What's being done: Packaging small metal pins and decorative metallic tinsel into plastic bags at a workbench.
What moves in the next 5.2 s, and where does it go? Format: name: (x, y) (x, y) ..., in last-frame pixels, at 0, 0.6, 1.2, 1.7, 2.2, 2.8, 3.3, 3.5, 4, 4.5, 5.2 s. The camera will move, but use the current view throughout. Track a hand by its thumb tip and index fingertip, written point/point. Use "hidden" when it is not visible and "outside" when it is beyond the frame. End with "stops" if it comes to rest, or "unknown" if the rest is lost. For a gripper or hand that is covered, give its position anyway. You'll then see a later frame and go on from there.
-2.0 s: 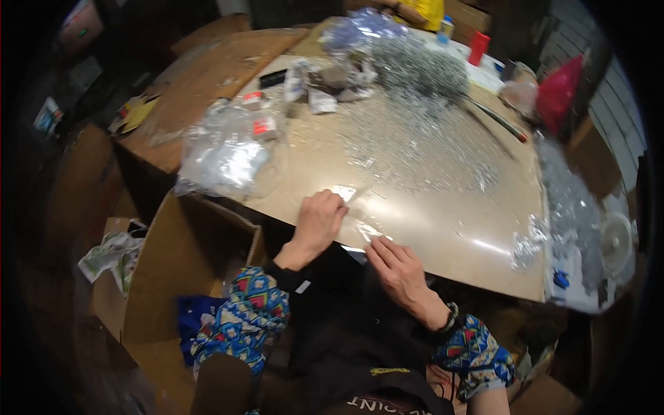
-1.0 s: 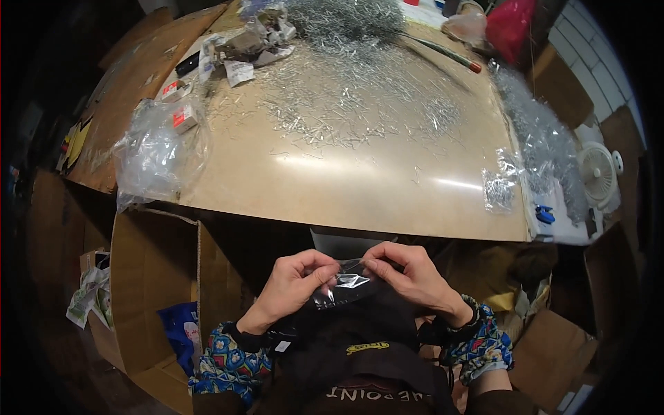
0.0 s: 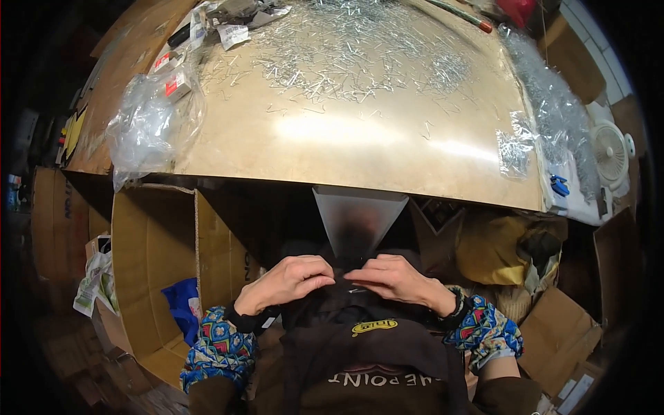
small clear plastic bag: (348, 287) (346, 264) (350, 252) (351, 259) (355, 266) (353, 258) (353, 253) (359, 253) (379, 241) (352, 253) (338, 273)
bunch of small metal pins: hidden (355, 81) (351, 85) (359, 113) (353, 236) (354, 254) (355, 251) (362, 252) (380, 238) (355, 248) (337, 273)
left hand: (331, 281)/(331, 277) (327, 253)/(323, 243) (330, 244)/(328, 235) (341, 258)/(355, 244) (341, 270)/(349, 265) (349, 270)/(357, 260) (353, 270)/(364, 254) (363, 270)/(374, 256) (383, 254)/(386, 240) (357, 267)/(365, 255) (338, 290)/(358, 257)
right hand: (362, 289)/(351, 275) (378, 229)/(377, 226) (338, 125)/(328, 102) (358, 126)/(358, 100) (369, 201)/(362, 188) (420, 100)/(421, 97) (418, 76)/(418, 75) (422, 77)/(426, 72) (118, 258)/(123, 250) (319, 199)/(313, 193) (382, 259)/(381, 247)

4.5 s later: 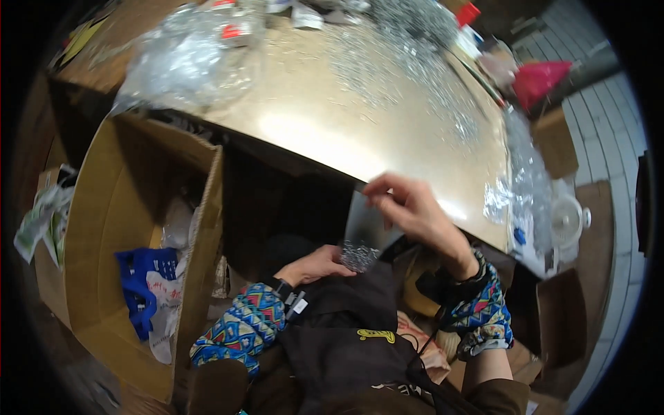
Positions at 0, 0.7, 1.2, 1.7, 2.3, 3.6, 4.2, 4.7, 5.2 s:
small clear plastic bag: (358, 259) (357, 272) (390, 241) (403, 231) (429, 223) (495, 195) (503, 197) stops
small clear plastic bag: hidden hidden hidden hidden hidden hidden hidden (322, 163) (355, 191)
bunch of small metal pins: (359, 256) (356, 273) (392, 241) (406, 231) (437, 223) (496, 196) hidden hidden hidden
left hand: (353, 275)/(361, 265) (349, 290)/(364, 264) (382, 256)/(388, 240) (396, 249)/(399, 229) (387, 238)/(390, 218) (470, 237)/(480, 219) (269, 101)/(259, 88) (334, 196)/(337, 164) (348, 198)/(348, 178)
right hand: (374, 202)/(365, 195) (400, 266)/(400, 256) (402, 255)/(409, 245) (411, 247)/(413, 228) (449, 203)/(446, 202) (502, 184)/(504, 186) (480, 205)/(484, 216) (351, 178)/(359, 151) (367, 183)/(358, 177)

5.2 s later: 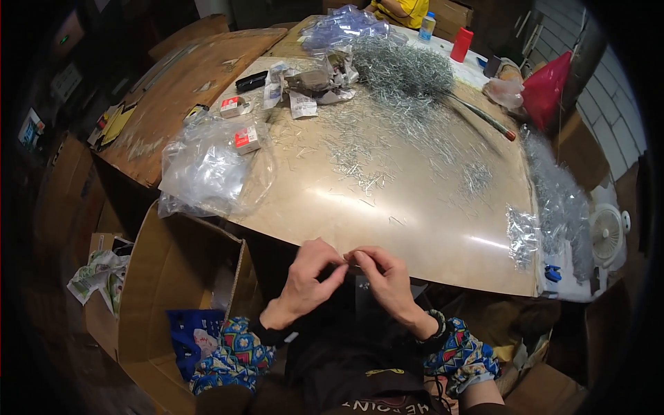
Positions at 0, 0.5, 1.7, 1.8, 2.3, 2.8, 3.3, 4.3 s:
small clear plastic bag: (348, 267) (374, 324) (367, 333) (368, 332) (366, 339) (368, 325) (368, 332) (365, 331)
bunch of small metal pins: hidden (354, 164) (354, 164) (354, 164) (354, 164) (354, 164) (374, 163) (391, 273)
left hand: (343, 273)/(339, 257) (365, 302)/(369, 301) (353, 325)/(353, 320) (352, 322)/(353, 318) (351, 327)/(351, 324) (340, 320)/(339, 309) (351, 314)/(358, 311) (356, 331)/(365, 325)
right hand: (356, 260)/(351, 253) (384, 302)/(376, 291) (387, 333)/(385, 328) (387, 332)/(385, 327) (387, 337)/(386, 332) (405, 318)/(397, 313) (359, 194)/(360, 170) (396, 268)/(396, 246)

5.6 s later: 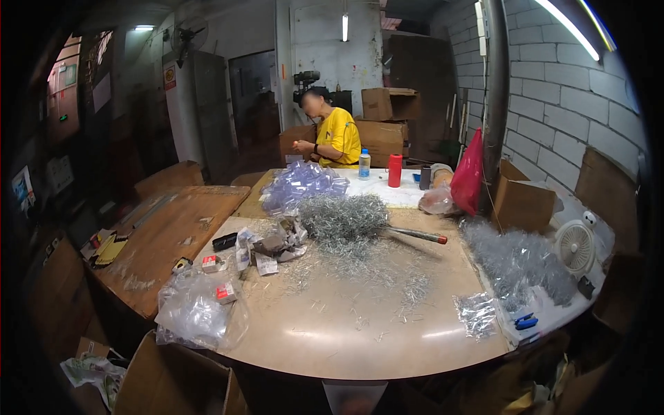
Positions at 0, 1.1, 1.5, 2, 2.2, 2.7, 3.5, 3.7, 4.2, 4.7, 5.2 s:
small clear plastic bag: hidden (360, 403) (361, 372) (364, 374) (398, 362) (472, 309) (467, 314) stops
small clear plastic bag: hidden hidden hidden hidden hidden hidden (335, 391) (345, 414) outside stops
bunch of small metal pins: hidden (360, 403) (361, 372) (364, 373) (399, 361) hidden hidden hidden hidden hidden hidden
bunch of small metal pins: hidden hidden hidden hidden hidden hidden hidden hidden hidden (408, 299) (373, 322)
left hand: outside (367, 410)/(375, 392) (366, 381)/(371, 361) (372, 383)/(378, 371) (364, 381)/(368, 368) (374, 351)/(373, 337) (333, 398)/(335, 394) (340, 408)/(346, 403) outside outside outside
right hand: outside outside/(365, 389) (384, 388)/(401, 331) (372, 365)/(376, 352) (404, 351)/(407, 348) (463, 335)/(465, 322) (342, 408)/(335, 388) (357, 414)/(352, 405) outside (372, 372)/(371, 370) (385, 331)/(382, 320)

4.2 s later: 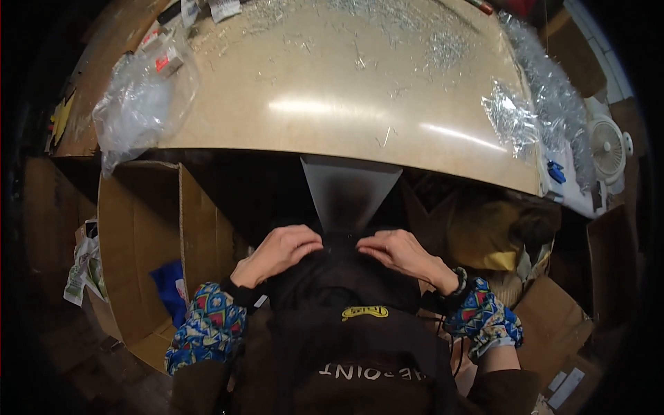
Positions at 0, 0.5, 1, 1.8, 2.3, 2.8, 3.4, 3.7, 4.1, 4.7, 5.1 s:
small clear plastic bag: (340, 255) (334, 254) (337, 244) (349, 241) (344, 237) (347, 234) (350, 235) (340, 242) (329, 250) (340, 150) (345, 145)
bunch of small metal pins: hidden (443, 59) (388, 77) (347, 197) (345, 231) (347, 230) (350, 231) (341, 239) (329, 249) (337, 149) (345, 145)
left hand: (319, 246)/(318, 240) (315, 237)/(309, 229) (314, 231)/(316, 223) (333, 246)/(336, 246) (335, 251)/(346, 239) (336, 249)/(345, 241) (341, 247)/(348, 241) (340, 258)/(348, 243) (333, 262)/(344, 249) (330, 142)/(350, 126) (354, 168)/(361, 135)
right hand: (365, 252)/(363, 245) (379, 159)/(377, 155) (401, 98)/(397, 82) (372, 215)/(357, 190) (400, 414)/(371, 365) outside/(363, 392) (488, 277)/(471, 280) (366, 239)/(355, 221) (357, 253)/(355, 226) (364, 168)/(358, 136) (368, 174)/(358, 118)

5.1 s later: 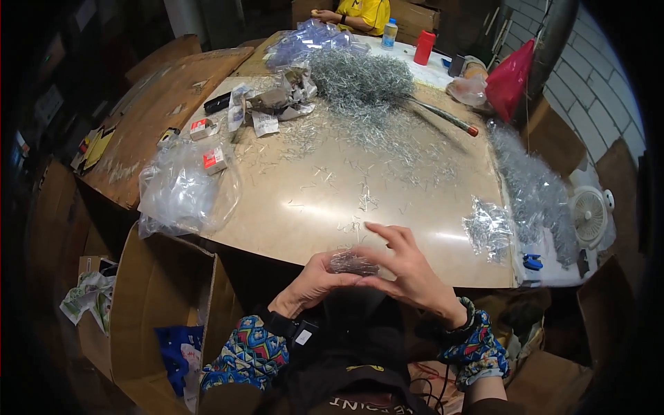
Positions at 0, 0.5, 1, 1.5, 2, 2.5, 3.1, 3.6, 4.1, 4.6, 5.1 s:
small clear plastic bag: (353, 264) (353, 269) (384, 252) (384, 270) (383, 269) (471, 219) stops
small clear plastic bag: hidden hidden hidden hidden hidden hidden (285, 230) (332, 297) (336, 346) (338, 334) hidden
bunch of small metal pins: (353, 264) (354, 267) (386, 254) (387, 270) (388, 269) (465, 218) hidden hidden hidden hidden hidden
left hand: (356, 277)/(363, 250) (361, 278)/(371, 260) (353, 284)/(361, 267) (375, 276)/(380, 269) (374, 275)/(380, 262) (354, 242)/(363, 223) (298, 269)/(299, 248) (326, 291)/(325, 289) (325, 334)/(321, 330) (323, 322)/(323, 314) (320, 327)/(316, 321)
right hand: (367, 282)/(362, 243) (372, 260)/(373, 251) (403, 231)/(398, 233) (405, 249)/(400, 236) (396, 252)/(398, 248) (476, 219)/(476, 220) (363, 277)/(359, 255) (351, 296)/(345, 283) (360, 342)/(360, 336) (359, 235)/(357, 228) (397, 124)/(453, 86)

